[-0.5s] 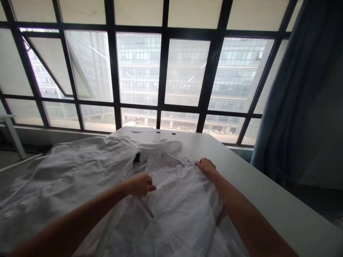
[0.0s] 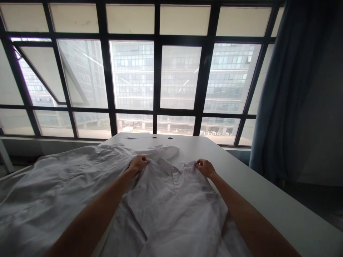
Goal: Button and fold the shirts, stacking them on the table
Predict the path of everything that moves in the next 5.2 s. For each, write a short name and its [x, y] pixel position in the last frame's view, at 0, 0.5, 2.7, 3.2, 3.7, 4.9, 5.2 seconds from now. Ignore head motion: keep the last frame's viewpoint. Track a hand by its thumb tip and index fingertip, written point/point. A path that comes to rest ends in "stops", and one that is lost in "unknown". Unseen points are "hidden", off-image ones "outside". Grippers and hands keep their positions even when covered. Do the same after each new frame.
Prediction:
white button-up shirt: [171, 208] [169, 201] outside outside outside outside outside
left hand: [149, 161]/[146, 164] [147, 142]/[142, 138] [127, 254]/[107, 251] outside outside/[182, 241] unknown
right hand: [196, 163]/[196, 164] [191, 146]/[198, 140] [242, 229]/[237, 224] [237, 231]/[231, 224] [213, 236]/[206, 217] [195, 247]/outside outside/[195, 255]

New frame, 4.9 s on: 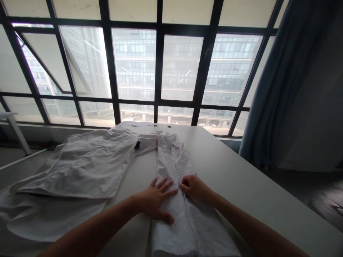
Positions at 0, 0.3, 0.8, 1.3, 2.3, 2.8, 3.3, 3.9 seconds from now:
white button-up shirt: [180, 191] [181, 193] [174, 192] [174, 195] [170, 184] [171, 181] stops
right hand: [181, 185]/[183, 190] [179, 189]/[180, 188] [175, 189]/[172, 177] [174, 187]/[173, 174] [171, 193]/[169, 178] stops

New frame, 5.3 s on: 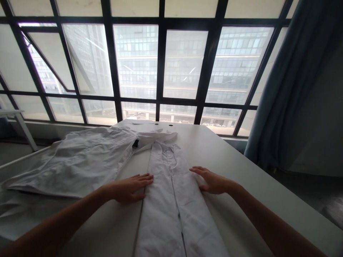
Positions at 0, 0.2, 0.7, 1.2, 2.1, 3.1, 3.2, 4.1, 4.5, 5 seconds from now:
white button-up shirt: [173, 189] [172, 189] [174, 182] [170, 173] [171, 173] [168, 175] [168, 175] [175, 198] stops
left hand: [144, 198]/[156, 182] [139, 227]/[161, 197] unknown
right hand: [200, 188]/[190, 170] [202, 213]/[184, 184] [186, 178]/[189, 185] [186, 169]/[185, 173] [191, 181]/[194, 172] [171, 184]/[170, 169] [170, 185]/[170, 171] [190, 167]/[194, 162] [191, 163]/[192, 156] [180, 170]/[181, 161]

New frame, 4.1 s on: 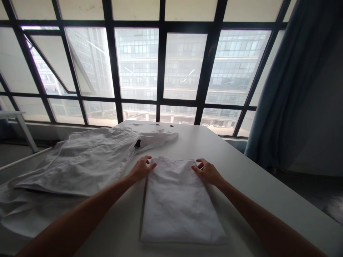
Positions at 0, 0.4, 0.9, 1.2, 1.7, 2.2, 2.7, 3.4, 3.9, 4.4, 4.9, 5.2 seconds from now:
white button-up shirt: [178, 196] [179, 197] [179, 196] [177, 193] [179, 194] [179, 191] [180, 185] [181, 179] [195, 173] [207, 163] [233, 160] [240, 161]
left hand: [156, 163]/[153, 159] [157, 157]/[154, 151] [166, 167]/[167, 160] [171, 177]/[170, 166] [157, 166]/[156, 160] [170, 185]/[172, 173] [183, 212]/[188, 191] [164, 187]/[163, 170] [164, 186]/[163, 170] unknown
right hand: [192, 166]/[195, 161] [193, 162]/[193, 155] [183, 169]/[183, 160] [180, 173]/[180, 164] [187, 168]/[189, 161] [175, 183]/[176, 171] [184, 177]/[184, 168] [185, 177]/[183, 168] [183, 178]/[183, 168] [192, 173]/[192, 165] [223, 165]/[222, 161] [225, 164]/[226, 161]

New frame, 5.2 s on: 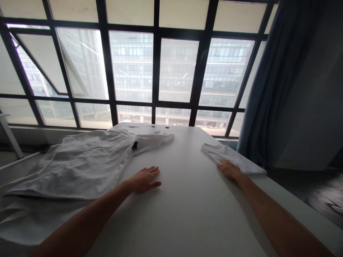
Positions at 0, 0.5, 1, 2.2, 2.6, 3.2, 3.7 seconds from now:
white button-up shirt: [78, 163] [79, 162] [79, 163] [134, 174] [149, 173] [146, 184] [164, 189]
left hand: [161, 183]/[160, 172] [123, 162]/[119, 162] [123, 151]/[121, 153] unknown
right hand: [219, 163]/[219, 160] [209, 166]/[209, 163] [209, 165]/[209, 163] [179, 151]/[179, 153] [227, 125]/[232, 119] [173, 169]/[173, 162] [192, 170]/[191, 163]

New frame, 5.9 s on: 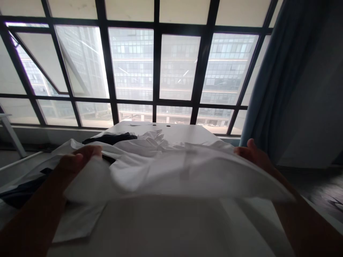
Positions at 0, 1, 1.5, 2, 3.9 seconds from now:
white button-up shirt: [169, 168] [170, 189] [171, 185] stops
left hand: [91, 153]/[99, 157] [152, 177]/[150, 179] [166, 163]/[164, 166] [169, 168]/[166, 166] [174, 162]/[168, 167]
right hand: [239, 142]/[229, 157] [188, 174]/[192, 177] [172, 169]/[174, 170] [173, 172]/[174, 173] [168, 163]/[171, 166]

